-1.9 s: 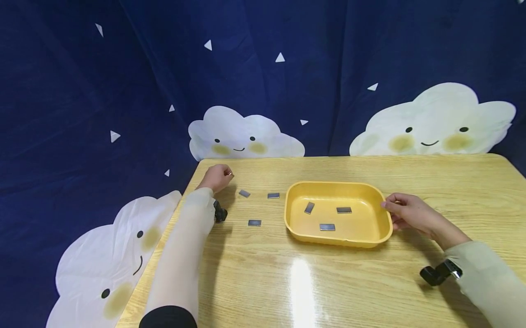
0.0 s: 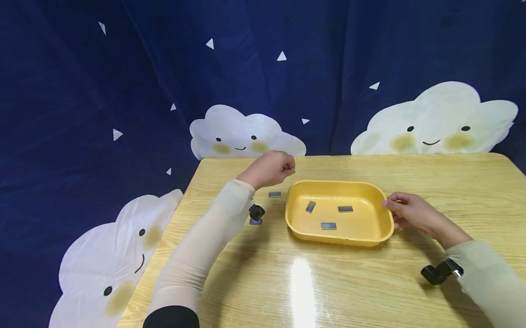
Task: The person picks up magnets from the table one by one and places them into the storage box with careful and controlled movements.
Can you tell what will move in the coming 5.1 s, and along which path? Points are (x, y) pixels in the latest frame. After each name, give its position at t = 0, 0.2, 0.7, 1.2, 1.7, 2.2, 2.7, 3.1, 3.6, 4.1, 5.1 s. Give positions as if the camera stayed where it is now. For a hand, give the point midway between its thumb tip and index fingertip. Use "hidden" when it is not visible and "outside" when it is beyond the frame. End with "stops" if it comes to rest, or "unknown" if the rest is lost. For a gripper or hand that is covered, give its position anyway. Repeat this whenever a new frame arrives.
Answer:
small grey rectangular magnet: (293, 171) (304, 174) (318, 179) (350, 187) (362, 195) hidden hidden hidden hidden hidden (362, 231)
left hand: (294, 172) (301, 176) (320, 182) (350, 189) (363, 197) (366, 202) (373, 215) (371, 220) (371, 223) (373, 224) (371, 210)

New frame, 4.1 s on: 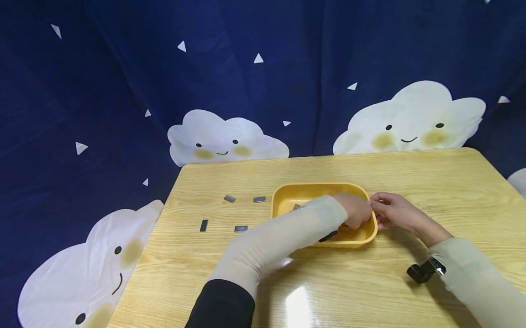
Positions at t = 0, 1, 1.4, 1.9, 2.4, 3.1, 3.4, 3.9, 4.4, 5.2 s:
left hand: (357, 225) (354, 211) (336, 203) (313, 192) (272, 174) (255, 178) (250, 180) (240, 184) (234, 193) (228, 201)

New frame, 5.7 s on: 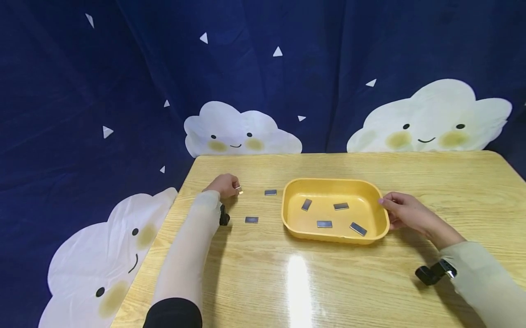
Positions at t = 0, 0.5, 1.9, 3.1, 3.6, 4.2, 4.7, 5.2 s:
small grey rectangular magnet: (238, 189) (235, 185) (285, 176) (325, 197) (325, 200) (326, 206) stops
left hand: (239, 192) (237, 189) (285, 177) (321, 198) (321, 201) (320, 203) (318, 203) (322, 201)

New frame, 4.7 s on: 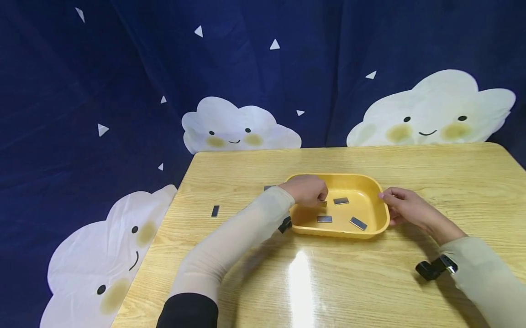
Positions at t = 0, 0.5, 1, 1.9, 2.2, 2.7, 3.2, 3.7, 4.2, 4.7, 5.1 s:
small grey rectangular magnet: (324, 204) (326, 201) (327, 203) (324, 204) (324, 206) (322, 211) (307, 212) hidden hidden hidden (300, 221)
left hand: (317, 198) (322, 196) (320, 195) (318, 198) (319, 202) (319, 205) (306, 205) (303, 202) (300, 207) (299, 212) (301, 215)

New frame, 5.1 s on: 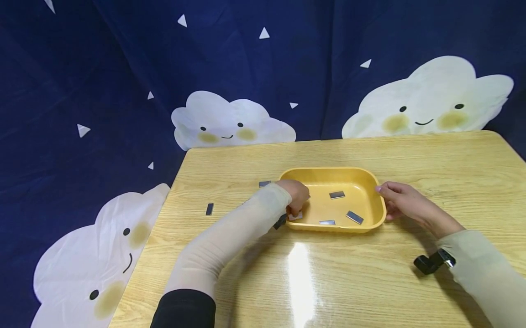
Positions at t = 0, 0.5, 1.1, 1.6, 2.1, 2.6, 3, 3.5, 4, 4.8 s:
left hand: (296, 211) (297, 210) (304, 196) (291, 182) (265, 178) (248, 177) (256, 180) (265, 181) (269, 184) (265, 186)

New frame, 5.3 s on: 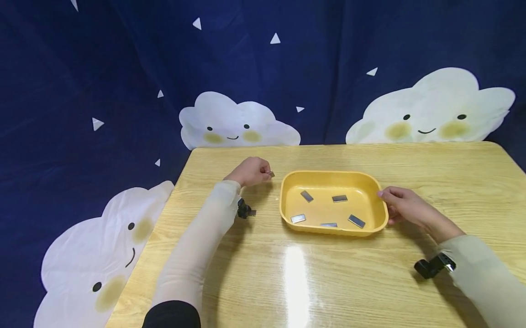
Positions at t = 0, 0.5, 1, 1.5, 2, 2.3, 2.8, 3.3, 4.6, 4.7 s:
small grey rectangular magnet: (271, 174) (300, 171) (317, 186) (321, 194) (326, 200) (324, 199) (313, 200) (313, 199) (311, 208) (311, 208)
left hand: (272, 177) (300, 175) (314, 188) (318, 195) (320, 199) (318, 196) (311, 197) stops

